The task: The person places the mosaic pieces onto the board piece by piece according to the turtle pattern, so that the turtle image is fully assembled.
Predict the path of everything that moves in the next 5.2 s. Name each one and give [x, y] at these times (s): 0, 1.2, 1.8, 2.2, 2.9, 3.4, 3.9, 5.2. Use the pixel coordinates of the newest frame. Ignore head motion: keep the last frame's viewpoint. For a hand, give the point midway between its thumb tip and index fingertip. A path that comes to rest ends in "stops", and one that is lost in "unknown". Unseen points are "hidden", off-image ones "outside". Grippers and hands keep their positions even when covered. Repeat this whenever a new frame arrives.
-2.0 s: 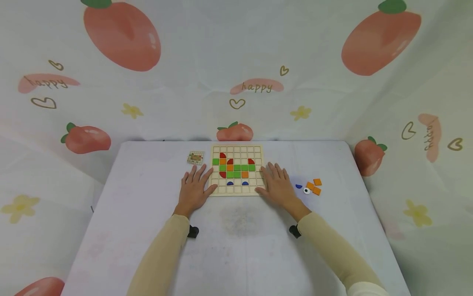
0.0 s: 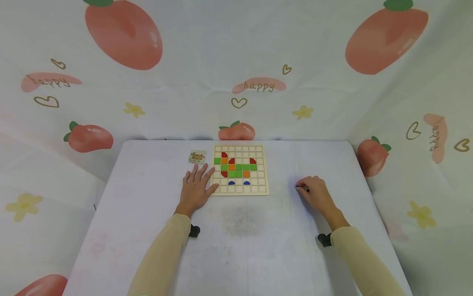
blue semicircle mosaic piece: [298, 187] [265, 167] [261, 166] stops
right hand: [296, 188] [263, 167] [259, 167] [260, 168] [265, 165] [270, 169] [285, 173] [314, 186]

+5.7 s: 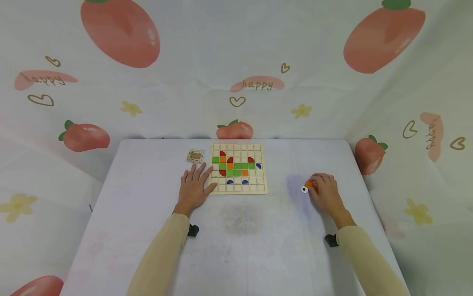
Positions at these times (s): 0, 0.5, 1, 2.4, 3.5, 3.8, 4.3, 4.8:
orange square mosaic piece: [310, 183] [301, 176] [280, 173] [252, 172] stops
right hand: [309, 186] [299, 178] [279, 172] [251, 170] [261, 171] [271, 171] [294, 170] [313, 173]

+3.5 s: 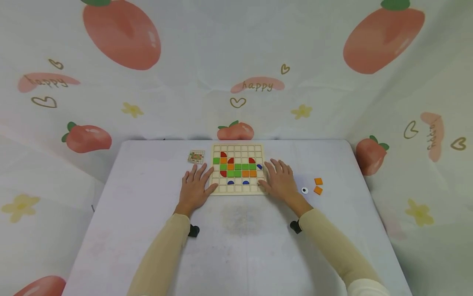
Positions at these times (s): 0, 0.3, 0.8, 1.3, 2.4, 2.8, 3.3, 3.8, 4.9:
orange square mosaic piece: [319, 181] [319, 181] [319, 181] [319, 181] [319, 181] [305, 172] [288, 166] [268, 163] [245, 160]
right hand: [261, 172] [271, 172] [294, 171] [313, 174] [317, 182] [302, 174] [285, 167] [265, 164] [241, 159]

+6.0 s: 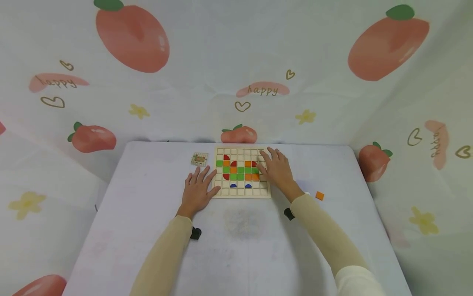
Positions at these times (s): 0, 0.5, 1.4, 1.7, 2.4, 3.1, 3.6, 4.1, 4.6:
orange square mosaic piece: [319, 196] [319, 196] hidden hidden [320, 195] [325, 187] [315, 175] [289, 167] [267, 165]
right hand: [258, 159] [272, 166] [310, 179] [315, 185] [318, 196] [323, 187] [312, 175] [287, 167] [264, 166]

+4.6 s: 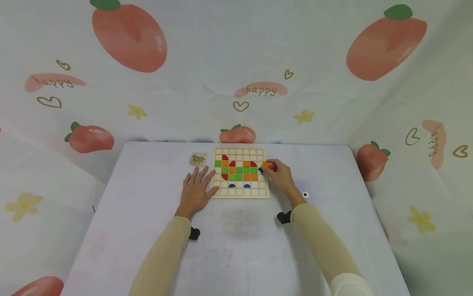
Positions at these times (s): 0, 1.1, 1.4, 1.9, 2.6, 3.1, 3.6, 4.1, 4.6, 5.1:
orange square mosaic piece: [265, 165] [241, 161] stops
right hand: [263, 166] [238, 161] [236, 163] [238, 163] [238, 162] [252, 164] [268, 170] [285, 180] [299, 188] [305, 196]

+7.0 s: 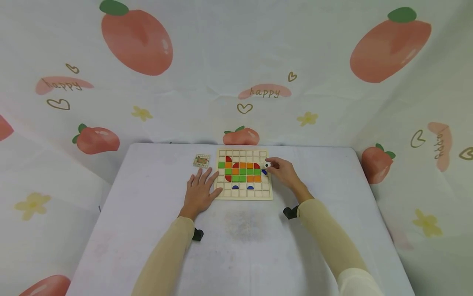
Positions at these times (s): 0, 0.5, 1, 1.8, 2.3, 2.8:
white round eye piece: [267, 165] [250, 161] [234, 158] [223, 158] [221, 158] hidden
right hand: [265, 165] [247, 161] [230, 159] [219, 158] [220, 160] unknown

